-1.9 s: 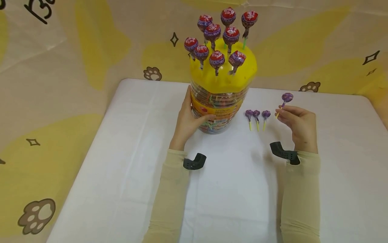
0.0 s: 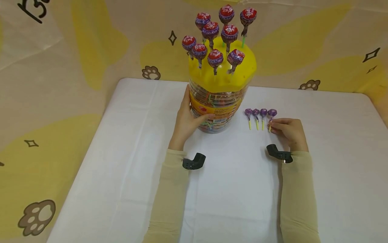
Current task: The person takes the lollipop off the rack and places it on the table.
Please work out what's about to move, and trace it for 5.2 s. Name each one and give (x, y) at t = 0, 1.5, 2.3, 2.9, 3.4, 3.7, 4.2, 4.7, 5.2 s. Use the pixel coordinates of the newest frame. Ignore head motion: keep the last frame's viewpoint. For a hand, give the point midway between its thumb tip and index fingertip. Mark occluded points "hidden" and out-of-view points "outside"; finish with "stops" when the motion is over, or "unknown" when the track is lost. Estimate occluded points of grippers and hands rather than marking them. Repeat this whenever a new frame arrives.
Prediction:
right hand: (270, 123) (269, 121) (271, 119) (274, 110) (276, 100) (273, 95) (261, 86) (242, 75) (231, 71)

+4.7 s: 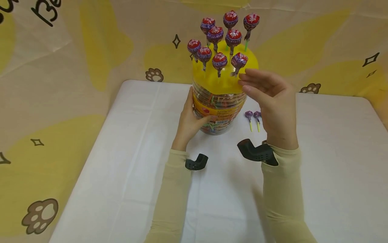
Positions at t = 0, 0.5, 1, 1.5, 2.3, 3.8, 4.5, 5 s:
purple and red lollipop with yellow stick: (238, 63) (238, 63) (238, 64) (241, 64) (256, 62) (288, 98) (286, 115) (281, 118)
right hand: (245, 77) (235, 73) (233, 72) (235, 68) (246, 66) (282, 102) (282, 117) (279, 120)

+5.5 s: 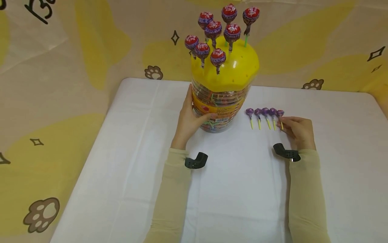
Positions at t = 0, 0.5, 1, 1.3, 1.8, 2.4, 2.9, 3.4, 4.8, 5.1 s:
right hand: (279, 119) (280, 120) (280, 118) (280, 119) (282, 117) (287, 107) (289, 102) (287, 100) (244, 62) (238, 52)

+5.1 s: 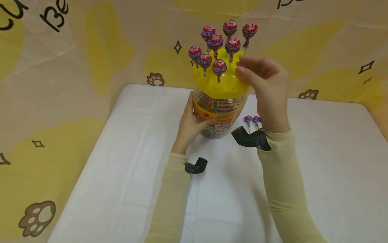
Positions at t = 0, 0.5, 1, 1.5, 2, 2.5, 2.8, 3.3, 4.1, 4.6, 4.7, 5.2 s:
purple and red lollipop with yellow stick: (232, 48) (232, 48) (232, 49) (234, 48) (243, 43) (256, 47) (261, 51) (267, 63) (273, 86) (281, 95) (282, 97) (296, 102)
right hand: (238, 62) (228, 58) (226, 58) (227, 56) (231, 49) (240, 52) (246, 56) (250, 70) (259, 92) (269, 100) (271, 103) (287, 108)

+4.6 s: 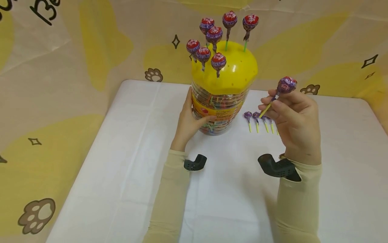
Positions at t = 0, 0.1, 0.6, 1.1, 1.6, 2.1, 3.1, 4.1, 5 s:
purple and red lollipop with yellow stick: (282, 90) (282, 93) (295, 96) (298, 99) (295, 105) (290, 115) (284, 121) stops
right hand: (270, 96) (272, 99) (288, 104) (293, 107) (290, 110) (286, 118) (284, 125) (284, 124) (287, 110)

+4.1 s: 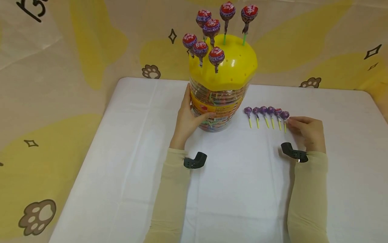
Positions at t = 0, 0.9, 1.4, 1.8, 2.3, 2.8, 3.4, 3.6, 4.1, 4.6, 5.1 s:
right hand: (285, 119) (288, 105) (284, 100) (281, 98) (263, 92) (250, 86) (227, 77) (222, 75) (219, 71) stops

